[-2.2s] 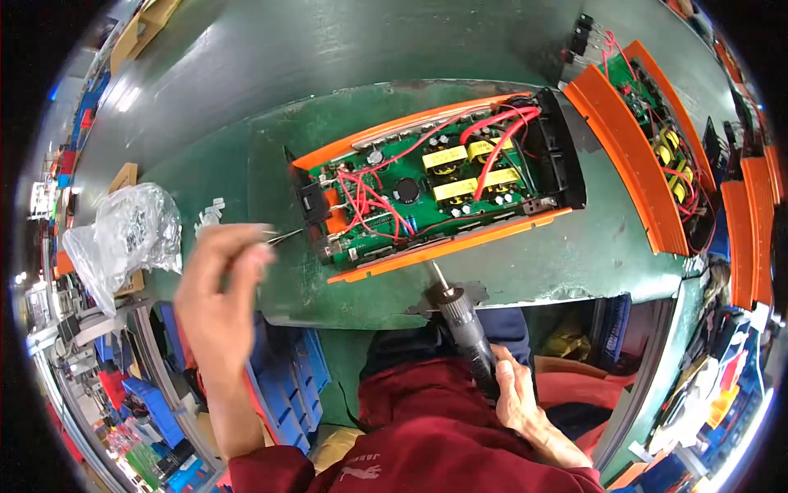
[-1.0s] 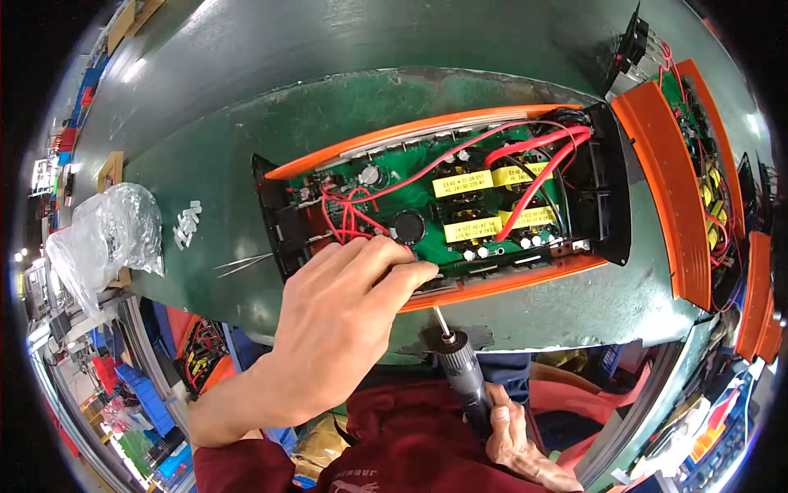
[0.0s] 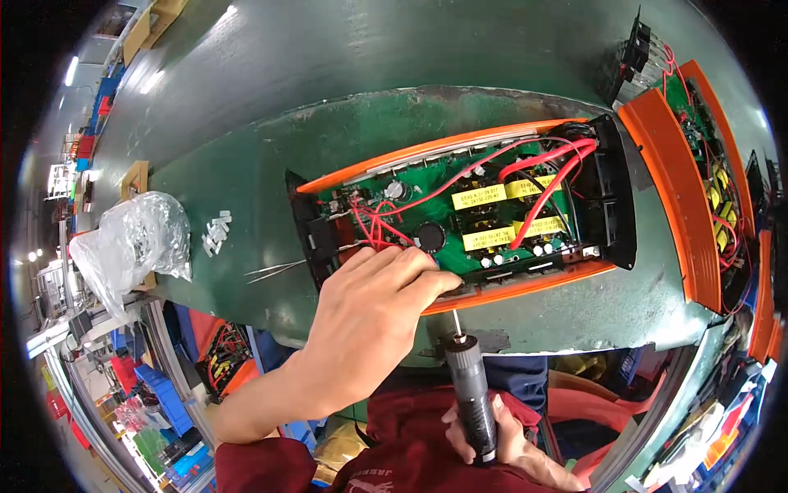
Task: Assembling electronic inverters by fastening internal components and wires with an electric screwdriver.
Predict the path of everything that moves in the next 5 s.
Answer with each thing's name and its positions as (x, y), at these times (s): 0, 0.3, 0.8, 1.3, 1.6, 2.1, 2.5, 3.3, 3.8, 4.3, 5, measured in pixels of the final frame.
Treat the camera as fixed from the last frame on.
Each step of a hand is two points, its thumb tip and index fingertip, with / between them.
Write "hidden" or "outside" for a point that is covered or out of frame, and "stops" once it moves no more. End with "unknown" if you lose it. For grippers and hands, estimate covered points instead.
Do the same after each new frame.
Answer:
open orange inverter with green circuit board: (465, 216) (465, 216) (477, 229) (459, 135) (482, 183) (475, 240) (484, 246) (466, 252) (468, 244) (478, 241) (478, 241)
black electric screwdriver: (470, 388) (486, 383) (564, 375) (642, 317) (686, 318) hidden hidden hidden hidden hidden hidden
left hand: (423, 297)/(443, 283) (410, 252)/(426, 234) (588, 243)/(601, 209) (420, 30)/(394, 15) (370, 124)/(343, 119) (349, 223)/(323, 207) (350, 225)/(327, 210) (343, 228)/(322, 214) (348, 278)/(318, 239) (294, 289)/(282, 264) (300, 270)/(299, 257)
right hand: (500, 395)/(439, 416) (517, 399)/(474, 406) (581, 399)/(542, 378) (617, 346)/(637, 322) (649, 262)/(662, 242) (571, 265)/(586, 238) (576, 229)/(578, 194) (600, 227)/(568, 198) (591, 276)/(603, 253) (634, 219)/(635, 199) (243, 203)/(238, 196)

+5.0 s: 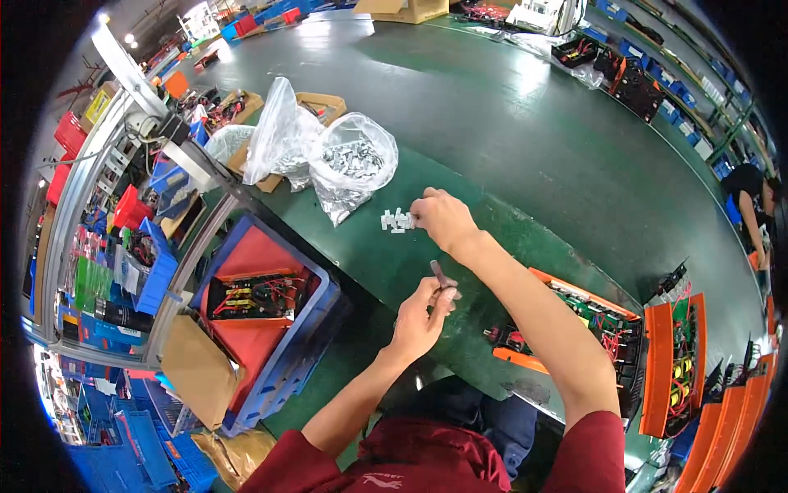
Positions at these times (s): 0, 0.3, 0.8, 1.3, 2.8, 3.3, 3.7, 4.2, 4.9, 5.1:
black electric screwdriver: hidden hidden hidden (626, 398) (501, 438) (502, 431) (501, 430) (497, 437) (514, 436) (514, 439)
metal tweezers: (440, 276) (437, 280) (436, 282) (467, 317) (539, 344) (528, 349) (525, 349) (521, 350) (523, 367) (518, 375)
small metal clamp plate: hidden hidden hidden (515, 343) (541, 350) (541, 348) (541, 349) (539, 349) (531, 353) (531, 353)
left hand: (443, 294)/(444, 286) (444, 293)/(444, 287) (441, 292)/(443, 286) (465, 322)/(465, 308) (511, 355)/(520, 348) (515, 355)/(523, 349) (516, 353)/(524, 347) (512, 358)/(524, 348) (509, 365)/(525, 352) (508, 363)/(525, 353)
right hand: (416, 221)/(416, 214) (425, 221)/(425, 212) (447, 230)/(447, 226) (530, 351)/(526, 338) (468, 473)/(491, 461) (481, 465)/(496, 449) (519, 456)/(472, 454) (519, 460)/(462, 454) (514, 470)/(490, 465) (506, 471)/(490, 466)

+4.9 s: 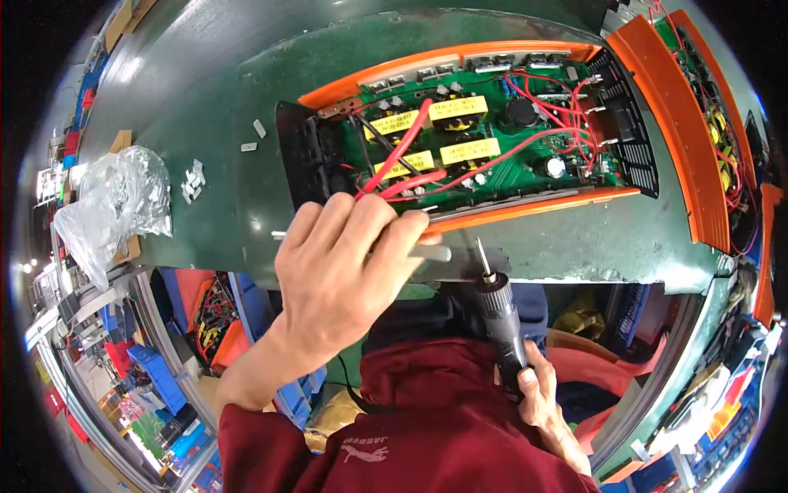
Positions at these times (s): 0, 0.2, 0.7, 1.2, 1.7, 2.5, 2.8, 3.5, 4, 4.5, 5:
black electric screwdriver: (502, 323) (506, 325) (507, 322) (502, 317) (475, 318) (467, 335) (488, 329) (529, 327) (527, 316) (521, 327) (522, 328)
metal tweezers: (412, 250) (411, 267) (385, 307) (381, 297) (409, 296) (430, 296) (398, 315) (262, 213) stops
small metal clamp plate: (249, 147) (249, 147) (249, 147) (249, 147) (249, 147) (249, 147) (249, 147) (251, 142) (558, 208) hidden hidden
left hand: (409, 243)/(410, 218) (405, 242)/(413, 217) (404, 250)/(395, 229) (365, 247)/(397, 220) (383, 245)/(392, 215) (392, 256)/(396, 219) (371, 258)/(384, 231) (233, 155)/(230, 147) (495, 226)/(528, 193) (486, 197)/(486, 185) (483, 204)/(496, 194)
right hand: (524, 372)/(501, 357) (518, 369)/(504, 355) (508, 369)/(504, 341) (505, 371)/(503, 338) (483, 373)/(490, 339) (506, 363)/(459, 356) (520, 356)/(486, 355) (556, 358)/(523, 345) (549, 352)/(520, 333) (549, 360)/(499, 359) (567, 354)/(498, 355)

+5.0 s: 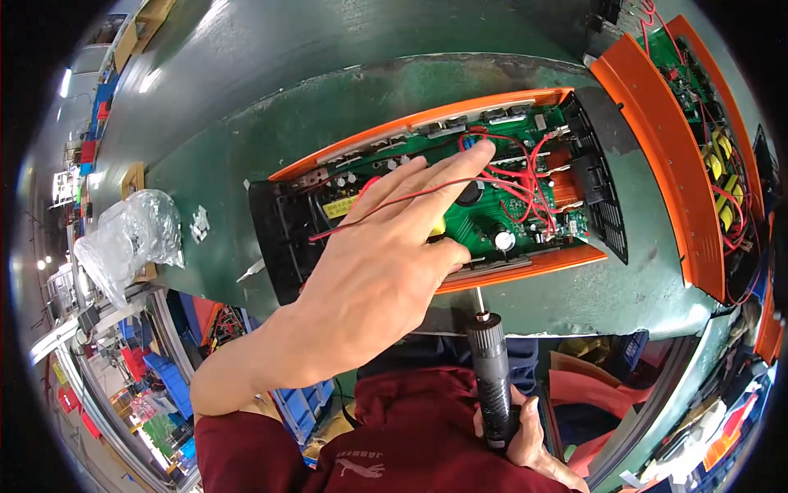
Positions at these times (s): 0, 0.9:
black electric screwdriver: (490, 372) (581, 353)
left hand: (438, 270)/(451, 260) (430, 307)/(432, 272)
right hand: (535, 398)/(475, 390) (604, 381)/(556, 361)

